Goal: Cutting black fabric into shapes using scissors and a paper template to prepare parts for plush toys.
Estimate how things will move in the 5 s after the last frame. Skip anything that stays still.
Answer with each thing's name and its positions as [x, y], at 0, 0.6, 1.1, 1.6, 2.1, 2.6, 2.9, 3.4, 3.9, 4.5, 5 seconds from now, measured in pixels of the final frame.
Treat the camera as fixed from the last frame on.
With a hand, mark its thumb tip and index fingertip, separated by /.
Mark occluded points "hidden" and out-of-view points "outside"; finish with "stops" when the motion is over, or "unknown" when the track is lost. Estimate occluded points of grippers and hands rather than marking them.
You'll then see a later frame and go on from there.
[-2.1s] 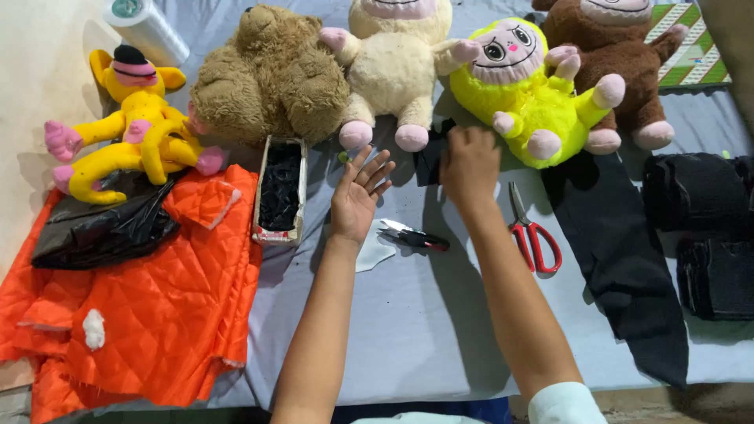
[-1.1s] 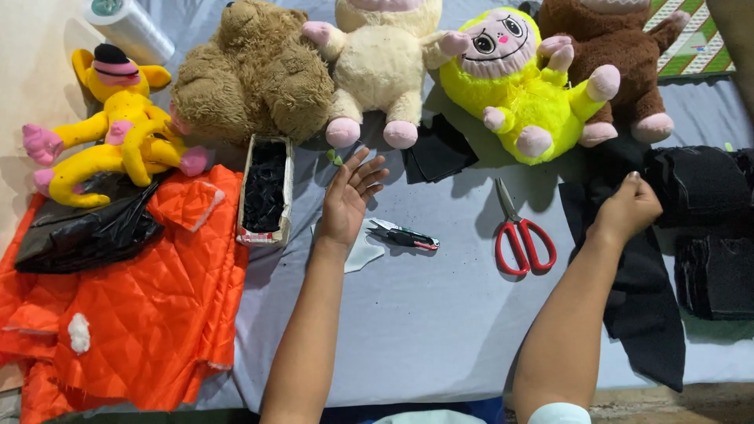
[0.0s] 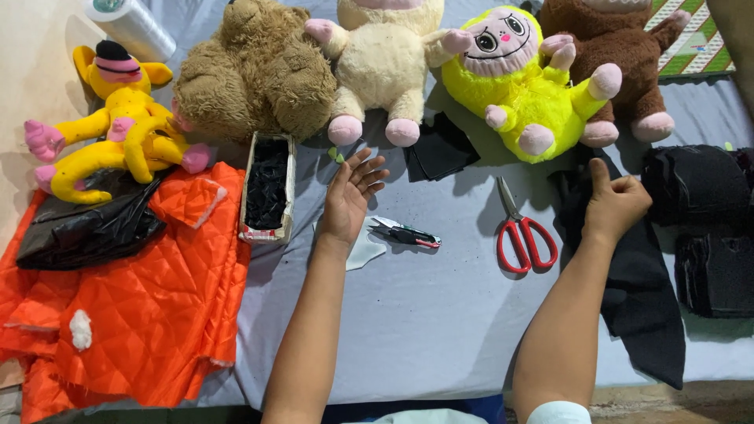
black fabric piece: [586, 206] [586, 195] [507, 187] [436, 205] [422, 198] [391, 209] [390, 239] [382, 244] [397, 245] [409, 248] [404, 248]
white paper template: [363, 246] [363, 246] [363, 246] [363, 246] [363, 246] [363, 246] [363, 246] [363, 246] [363, 246] [363, 246] [338, 238]
black thread snips: [408, 234] [408, 234] [408, 234] [408, 234] [408, 234] [432, 262] [442, 274] [401, 187] [354, 183] stops
left hand: [345, 164]/[368, 150] [346, 163]/[368, 149] [394, 198]/[402, 155] [399, 226]/[404, 218] [352, 206]/[352, 177] [343, 221]/[317, 188] [330, 241]/[311, 201] [331, 259]/[318, 225] [332, 258]/[330, 231] [360, 257]/[355, 213] [339, 237]/[329, 212]
right hand: [595, 156]/[609, 197] [630, 165]/[623, 184] [472, 171]/[481, 170] [502, 169]/[503, 153] [514, 184]/[525, 163] [418, 253]/[416, 236] [448, 279]/[433, 260] [419, 196]/[414, 186] [463, 220]/[474, 225] [469, 236]/[480, 220] [440, 227]/[446, 218]

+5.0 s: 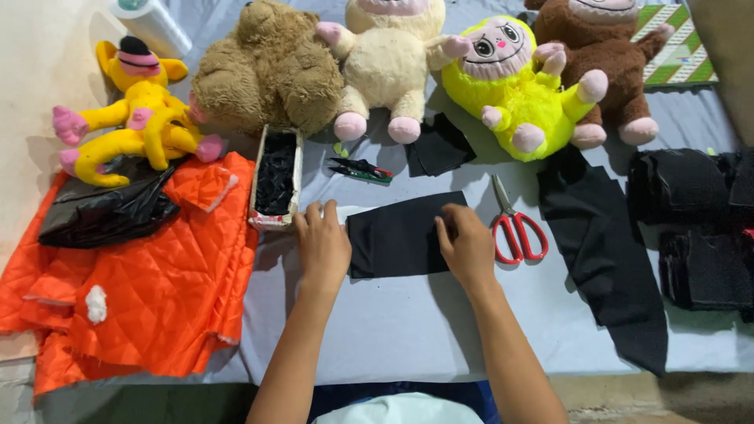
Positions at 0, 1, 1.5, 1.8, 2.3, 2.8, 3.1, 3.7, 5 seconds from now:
black fabric piece: [403, 238] [405, 238] [401, 236] [382, 238] [356, 235] stops
white paper template: [344, 216] [443, 224] [440, 227] [421, 234] [426, 234] [427, 227] stops
small green tailor's chalk: [344, 153] [344, 153] [344, 153] [344, 153] [344, 153] [344, 153] [344, 153] [342, 155] [452, 188]
left hand: [341, 227]/[333, 204] [405, 205]/[403, 217] [426, 255]/[412, 204] [394, 259]/[382, 202] [428, 248]/[420, 204] [435, 246]/[425, 204] [433, 247]/[422, 208] [421, 250]/[416, 212] [436, 252]/[432, 225]
right hand: [438, 219]/[443, 211] [443, 220]/[459, 201] [462, 211]/[473, 203] [463, 211]/[469, 206] [455, 191]/[452, 185] [459, 188]/[454, 183] [402, 168]/[397, 161] [350, 162]/[346, 155] [458, 187]/[457, 187]

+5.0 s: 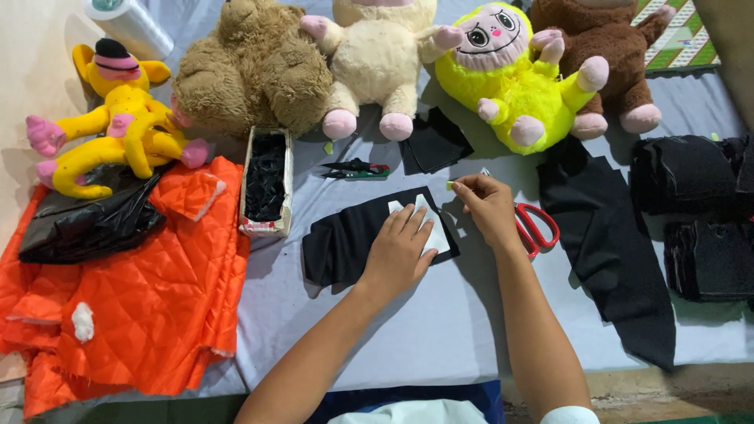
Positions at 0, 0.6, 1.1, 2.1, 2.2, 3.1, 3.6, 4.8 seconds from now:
small green tailor's chalk: [450, 185] [443, 199] [441, 203] hidden hidden [435, 198] hidden [428, 190]
right hand: [456, 183]/[456, 183] [445, 196]/[443, 194] [447, 199]/[444, 198] [440, 202]/[443, 207] [438, 198]/[440, 204] [439, 192]/[440, 194] [424, 180]/[427, 183] [437, 189]/[437, 190]

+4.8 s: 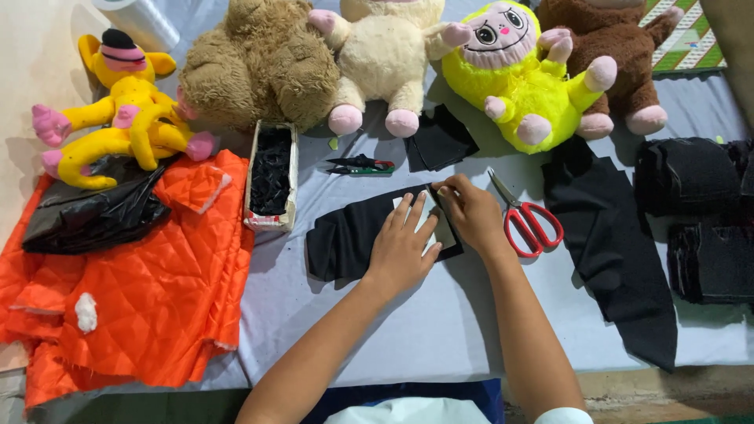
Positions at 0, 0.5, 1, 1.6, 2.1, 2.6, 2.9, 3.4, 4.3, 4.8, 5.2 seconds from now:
small green tailor's chalk: [432, 187] [430, 187] [446, 177] [471, 225] [448, 213] [450, 222] [454, 221] [455, 240] hidden hidden [463, 247]
right hand: [441, 187]/[441, 188] [434, 188]/[437, 192] [447, 172]/[448, 175] [473, 234]/[464, 217] [452, 212]/[452, 207] [453, 221]/[453, 217] [461, 215]/[456, 210] [463, 242]/[457, 236] [465, 237]/[456, 235] [457, 220]/[450, 215] [473, 246]/[465, 241]

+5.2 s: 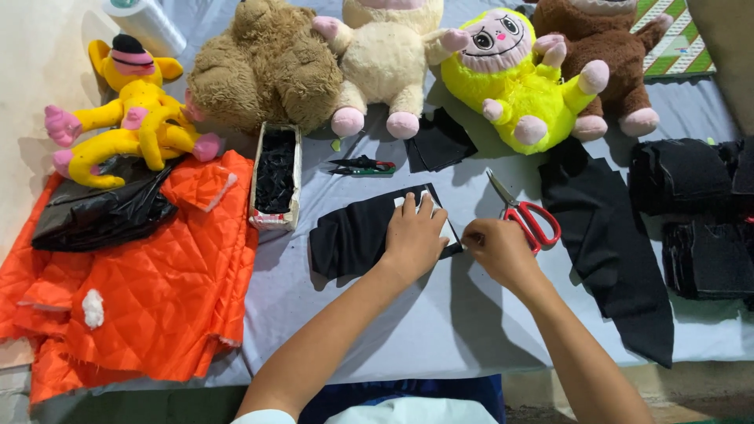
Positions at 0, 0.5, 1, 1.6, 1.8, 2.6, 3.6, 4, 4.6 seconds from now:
left hand: [445, 238]/[438, 215] [410, 227]/[431, 216] [406, 237]/[433, 216] [402, 227]/[432, 215] [401, 229]/[432, 217] [397, 236]/[430, 217] [402, 226]/[433, 215] [427, 237]/[433, 218] [448, 232]/[436, 214]
right hand: [473, 244]/[465, 239] [463, 244]/[449, 235] [416, 255]/[407, 257] [446, 251]/[435, 250] [461, 246]/[449, 245] [456, 246]/[451, 247] [472, 263]/[455, 250] [472, 264]/[455, 251] [475, 253]/[463, 247]

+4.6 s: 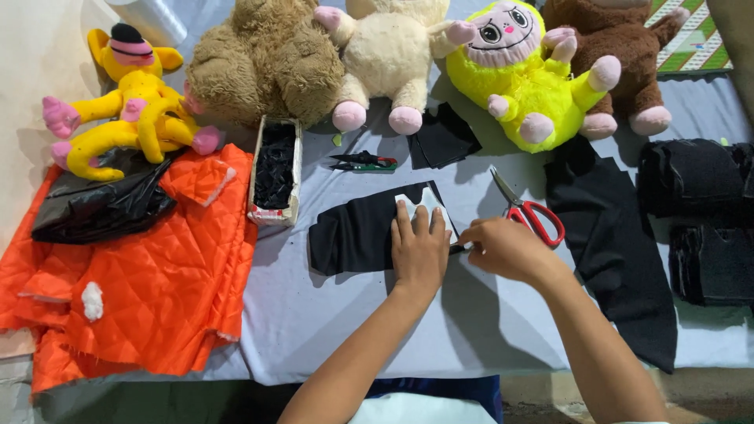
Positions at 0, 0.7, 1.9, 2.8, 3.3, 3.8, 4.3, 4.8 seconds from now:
left hand: [449, 230]/[438, 211] [448, 232]/[437, 216] [440, 242]/[433, 212] [441, 237]/[436, 241] [439, 231]/[442, 216] [442, 235]/[437, 224] [441, 239]/[442, 217] [439, 239]/[439, 212]
right hand: [476, 252]/[464, 245] [416, 197]/[412, 195] [415, 198]/[412, 196] [423, 188]/[415, 189] [432, 177]/[425, 177] [425, 183]/[419, 185] [425, 183]/[418, 181] [427, 186]/[427, 188]

